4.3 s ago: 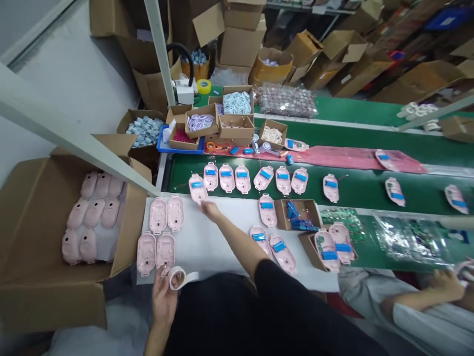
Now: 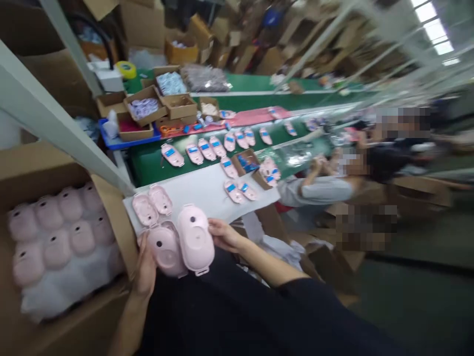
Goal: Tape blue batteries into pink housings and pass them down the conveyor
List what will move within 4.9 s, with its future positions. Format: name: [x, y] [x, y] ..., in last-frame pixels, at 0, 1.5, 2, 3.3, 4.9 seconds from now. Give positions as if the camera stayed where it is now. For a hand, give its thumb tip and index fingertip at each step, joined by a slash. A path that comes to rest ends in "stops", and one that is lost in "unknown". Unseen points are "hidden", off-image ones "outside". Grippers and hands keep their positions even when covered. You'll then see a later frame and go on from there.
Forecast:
empty pink housing: [167, 249] [190, 197] [190, 207] [173, 198] [173, 198]
empty pink housing: [196, 238] [204, 190] [202, 189] [188, 193] [188, 193]
left hand: [149, 237]/[153, 226] [186, 186]/[192, 191] [202, 214]/[196, 203] [98, 241]/[104, 242] unknown
right hand: [206, 231]/[201, 226] [212, 193]/[208, 195] [211, 196]/[208, 190] [190, 212]/[193, 212] [226, 183]/[224, 183]

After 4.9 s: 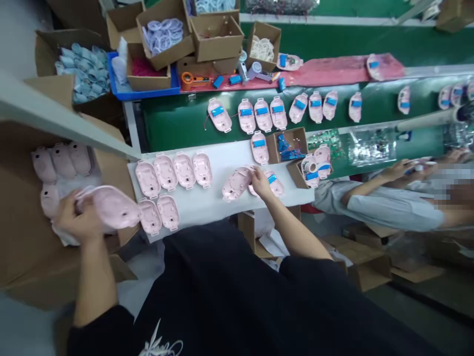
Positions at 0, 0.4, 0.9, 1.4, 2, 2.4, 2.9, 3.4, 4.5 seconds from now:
pink housing with blue battery: [259, 147] [259, 147] [259, 147] [259, 147] [260, 151] [226, 135] [207, 116] stops
empty pink housing: hidden [222, 169] [219, 167] [219, 167] [219, 167] [219, 167] [219, 167] [216, 167] [209, 165]
empty pink housing: [237, 184] [241, 167] [237, 164] [238, 162] [235, 166] [235, 166] [235, 166] [233, 161] [225, 163]
right hand: [250, 171]/[249, 168] [243, 151]/[239, 148] [241, 150]/[236, 146] [244, 148]/[243, 143] [266, 159]/[267, 166] [235, 144]/[240, 151] [221, 135]/[221, 138] [219, 167]/[225, 157] [283, 187]/[280, 193]

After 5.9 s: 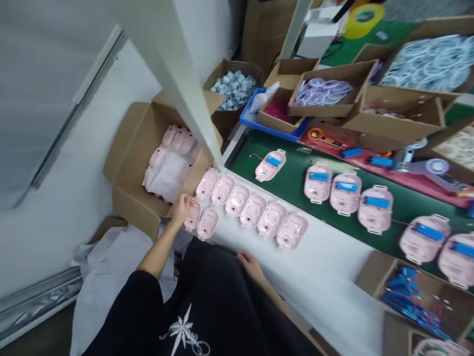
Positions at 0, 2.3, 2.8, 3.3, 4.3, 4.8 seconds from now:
empty pink housing: hidden [202, 191] [313, 237] [308, 234] [314, 240] [314, 240]
empty pink housing: hidden [258, 229] [339, 260] [336, 251] [337, 256] [337, 256]
left hand: [193, 195]/[193, 196] [212, 188]/[209, 186] [351, 240]/[344, 233] [347, 232]/[347, 223] [174, 196]/[176, 196] [188, 188]/[190, 186]
right hand: [238, 253]/[239, 253] [280, 239]/[282, 232] [376, 262]/[370, 251] [366, 248]/[366, 240] [268, 243]/[278, 235] [178, 194]/[177, 190]

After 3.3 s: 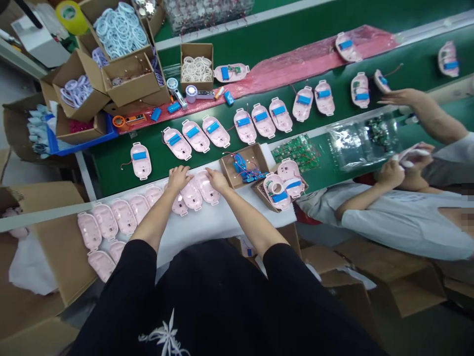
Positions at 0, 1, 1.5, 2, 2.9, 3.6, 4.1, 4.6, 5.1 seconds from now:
empty pink housing: hidden hidden [102, 260] [59, 294] [159, 245] [160, 247] [162, 245] [161, 242] [153, 242]
left hand: [192, 174]/[190, 168] [55, 289]/[61, 285] [87, 256]/[89, 252] [23, 319]/[28, 312] [150, 272]/[157, 269] [150, 269]/[152, 262] [165, 258]/[169, 249] [148, 271]/[156, 263] [153, 268]/[150, 255]
right hand: [207, 173]/[207, 168] [163, 231]/[168, 216] [47, 288]/[50, 283] [51, 265]/[61, 262] [182, 260]/[178, 256] [177, 235]/[179, 228] [175, 231]/[175, 228] [166, 234]/[165, 229] [174, 244]/[176, 241]

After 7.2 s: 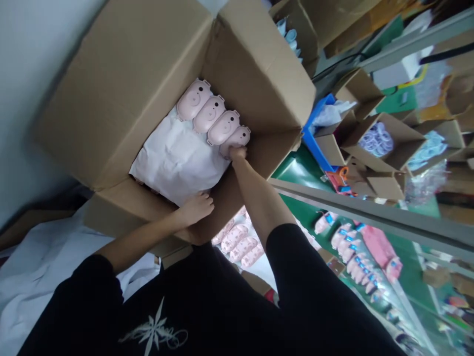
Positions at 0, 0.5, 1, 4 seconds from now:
empty pink housing: hidden [183, 189] [261, 259] [237, 237]
empty pink housing: hidden [255, 150] [289, 299] [279, 264]
empty pink housing: [223, 128] [223, 128] [223, 128] [258, 131]
left hand: [208, 208]/[209, 212] [182, 194]/[176, 188] [286, 316]/[296, 317] [260, 137]/[257, 137]

